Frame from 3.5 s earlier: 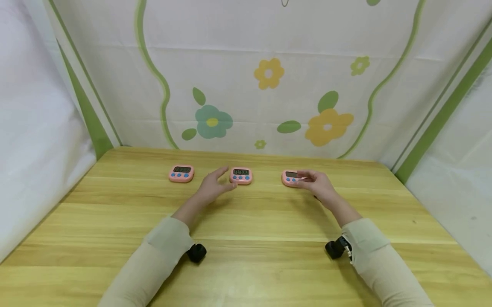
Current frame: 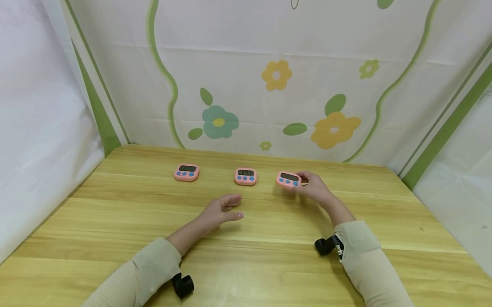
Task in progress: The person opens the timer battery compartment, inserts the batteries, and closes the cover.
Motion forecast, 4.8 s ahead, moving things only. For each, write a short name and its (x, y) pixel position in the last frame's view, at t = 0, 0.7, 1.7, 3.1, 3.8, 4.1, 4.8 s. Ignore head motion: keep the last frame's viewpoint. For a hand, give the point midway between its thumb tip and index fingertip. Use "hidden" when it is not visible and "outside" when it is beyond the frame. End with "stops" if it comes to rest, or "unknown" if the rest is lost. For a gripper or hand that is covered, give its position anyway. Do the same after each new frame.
pink digital timer: (289, 180) (271, 192) (251, 208) (248, 201) (250, 203) (250, 207) (252, 213)
right hand: (292, 182) (272, 195) (253, 211) (256, 200) (258, 198) (257, 202) (256, 209)

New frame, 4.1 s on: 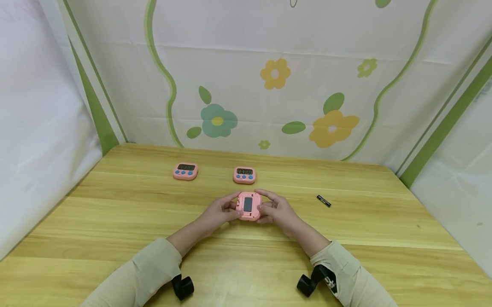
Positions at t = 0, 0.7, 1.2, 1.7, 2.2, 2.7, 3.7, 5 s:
pink digital timer: (249, 206) (251, 212) (251, 214) (251, 215) (251, 216) (252, 215) (250, 211) (249, 210)
pink battery cover: hidden hidden hidden hidden hidden (262, 212) (260, 207) (273, 192)
left hand: (240, 204) (244, 208) (247, 211) (246, 212) (247, 212) (246, 211) (244, 208) (243, 208)
right hand: (256, 200) (255, 207) (255, 211) (256, 212) (256, 212) (256, 211) (257, 205) (281, 189)

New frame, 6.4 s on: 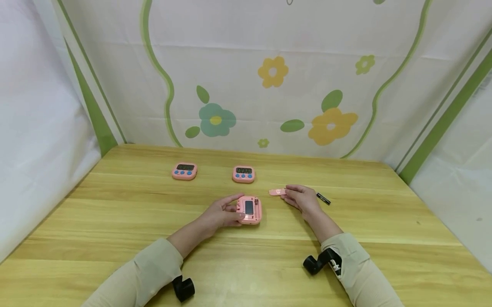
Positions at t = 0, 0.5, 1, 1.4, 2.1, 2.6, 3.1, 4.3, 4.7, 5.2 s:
right hand: (286, 189) (289, 186) (302, 180) (318, 182) (329, 191) (329, 196) (327, 198) stops

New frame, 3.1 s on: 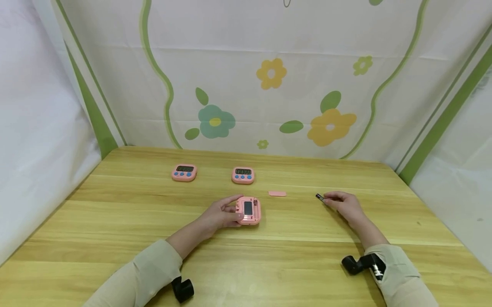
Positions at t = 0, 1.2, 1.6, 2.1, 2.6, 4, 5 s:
black AAA battery: (321, 199) (322, 200) (321, 200) (321, 198) (320, 195) (281, 194) (264, 202)
right hand: (326, 198) (325, 201) (324, 202) (324, 200) (320, 197) (281, 194) (269, 200)

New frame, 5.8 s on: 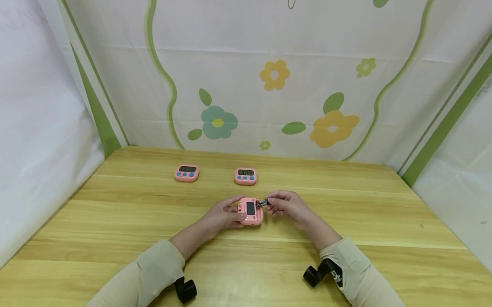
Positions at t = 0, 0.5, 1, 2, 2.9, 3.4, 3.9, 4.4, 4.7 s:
right hand: (267, 202) (262, 209) (258, 213) (256, 209) (257, 211) (258, 211) (259, 207) (276, 195) (285, 189)

